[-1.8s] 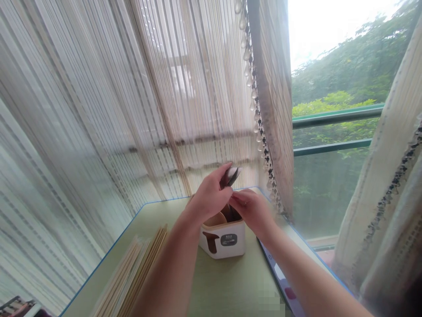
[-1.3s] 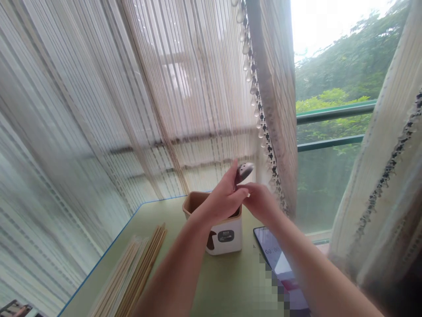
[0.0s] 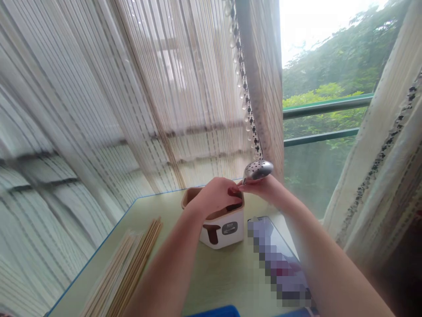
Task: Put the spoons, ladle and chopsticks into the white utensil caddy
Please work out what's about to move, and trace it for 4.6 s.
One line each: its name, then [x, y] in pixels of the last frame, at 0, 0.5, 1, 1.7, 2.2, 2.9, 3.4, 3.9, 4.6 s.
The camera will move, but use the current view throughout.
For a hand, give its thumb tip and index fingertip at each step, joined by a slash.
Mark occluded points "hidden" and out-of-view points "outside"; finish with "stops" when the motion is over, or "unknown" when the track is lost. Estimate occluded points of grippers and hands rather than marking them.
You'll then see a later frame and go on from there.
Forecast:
metal slotted spoon and ladle: [255, 173] [259, 170] [259, 171] [260, 173] [261, 173] [261, 172] [251, 180] [251, 180] [241, 194]
white utensil caddy: [219, 225] [219, 225] [219, 225] [219, 225] [219, 225] [219, 225] [216, 229] [201, 239] [196, 245]
left hand: [240, 199]/[240, 199] [244, 195]/[245, 195] [246, 192]/[245, 193] [247, 193]/[245, 196] [249, 193]/[246, 194] [231, 178]/[224, 175] [189, 194]/[192, 190] [183, 237]/[167, 210] [185, 244]/[169, 217]
right hand: [240, 189]/[239, 187] [247, 180]/[246, 177] [246, 184]/[245, 181] [246, 186]/[247, 182] [247, 186]/[248, 183] [253, 184]/[253, 185] [246, 211]/[235, 206] [233, 220]/[227, 211] [222, 224]/[221, 213]

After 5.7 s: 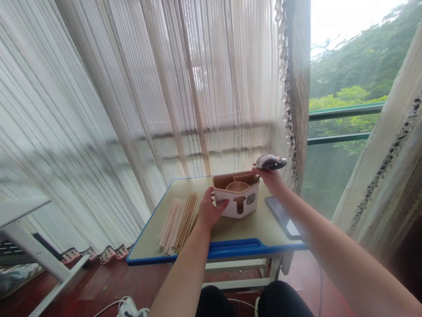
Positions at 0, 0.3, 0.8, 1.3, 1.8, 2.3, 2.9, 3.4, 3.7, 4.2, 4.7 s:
metal slotted spoon and ladle: [268, 163] [274, 166] [277, 169] stops
left hand: [226, 201]/[214, 188] [226, 201]/[216, 189] [229, 203]/[217, 188] [231, 206]/[218, 188] [216, 201]/[200, 190] [193, 223]/[191, 223] [189, 224]/[192, 222] [189, 223]/[191, 219] [188, 224]/[191, 221] [186, 224]/[189, 220] [190, 224]/[192, 219]
right hand: [253, 169]/[254, 167] [259, 168]/[260, 165] [261, 173]/[262, 168] [258, 203]/[264, 191] [255, 215]/[255, 200] [217, 219]/[214, 212] stops

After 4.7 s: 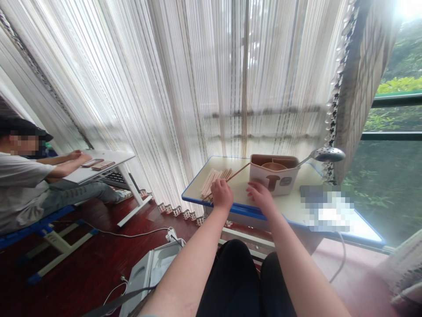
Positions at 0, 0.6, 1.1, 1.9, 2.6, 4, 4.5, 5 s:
wooden chopstick: [228, 180] [239, 183] [239, 184] [243, 183] [252, 176] [304, 114] [296, 116] [290, 120]
left hand: [226, 185]/[227, 182] [233, 187]/[236, 183] [233, 186]/[235, 184] [230, 184]/[231, 183] [234, 186]/[235, 186] [279, 143]/[279, 147] stops
right hand: [249, 186]/[248, 183] [257, 181]/[255, 185] [256, 183]/[255, 185] [266, 183]/[264, 183] [273, 167]/[270, 167] [293, 118]/[292, 114] [289, 119]/[290, 116] [285, 121]/[284, 117]

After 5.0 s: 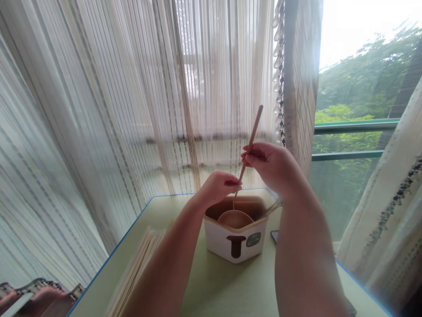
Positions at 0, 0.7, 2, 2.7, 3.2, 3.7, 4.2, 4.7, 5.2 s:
wooden chopstick: [248, 153] [240, 166] [238, 185] [235, 188] [232, 188] [231, 187] [231, 188] [235, 191] [235, 191]
left hand: [242, 189]/[242, 187] [241, 192]/[241, 188] [237, 191]/[237, 191] [238, 192]/[238, 190] [231, 195]/[232, 192] [224, 188]/[223, 186] [200, 169]/[197, 173] [165, 267]/[165, 259] [156, 286]/[161, 276]
right hand: [244, 157]/[241, 151] [238, 168]/[236, 166] [234, 168]/[237, 176] [233, 171]/[233, 173] [230, 168]/[229, 168] [229, 167]/[231, 166] [224, 171]/[226, 173] outside [195, 290]/[195, 270]

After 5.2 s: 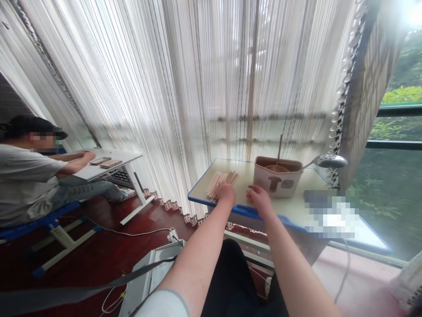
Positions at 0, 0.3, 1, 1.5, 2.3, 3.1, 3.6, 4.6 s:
wooden chopstick: [229, 183] [232, 183] [233, 184] [235, 179] [235, 179] [253, 187] [244, 169] [277, 126]
left hand: [229, 188]/[229, 188] [228, 188]/[230, 188] [227, 185]/[228, 185] [232, 182]/[231, 182] [231, 183]/[233, 177] [245, 190]/[244, 192] [240, 183]/[243, 184] [264, 148]/[265, 146]
right hand: [249, 190]/[248, 187] [249, 191]/[247, 188] [249, 192]/[247, 189] [250, 191]/[248, 188] [250, 188]/[247, 188] [261, 185]/[257, 187] [247, 157]/[245, 156] [280, 120]/[279, 119]

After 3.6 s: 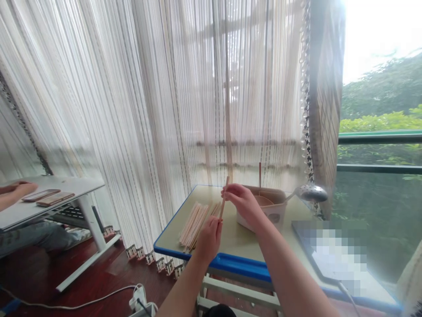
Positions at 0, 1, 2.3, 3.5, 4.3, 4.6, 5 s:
wooden chopstick: [223, 205] [253, 155] [270, 154] [264, 170] [264, 174] [263, 175] [260, 175]
left hand: [220, 223]/[223, 223] [243, 178]/[243, 176] [268, 174]/[266, 174] [266, 176]/[266, 177] [265, 182]/[263, 185] [255, 182]/[253, 183] [260, 173]/[259, 171]
right hand: [223, 193]/[222, 191] [255, 151]/[254, 150] [271, 149]/[269, 147] [263, 158]/[263, 160] [263, 163]/[261, 163] [262, 163]/[261, 163] [257, 163]/[257, 164]

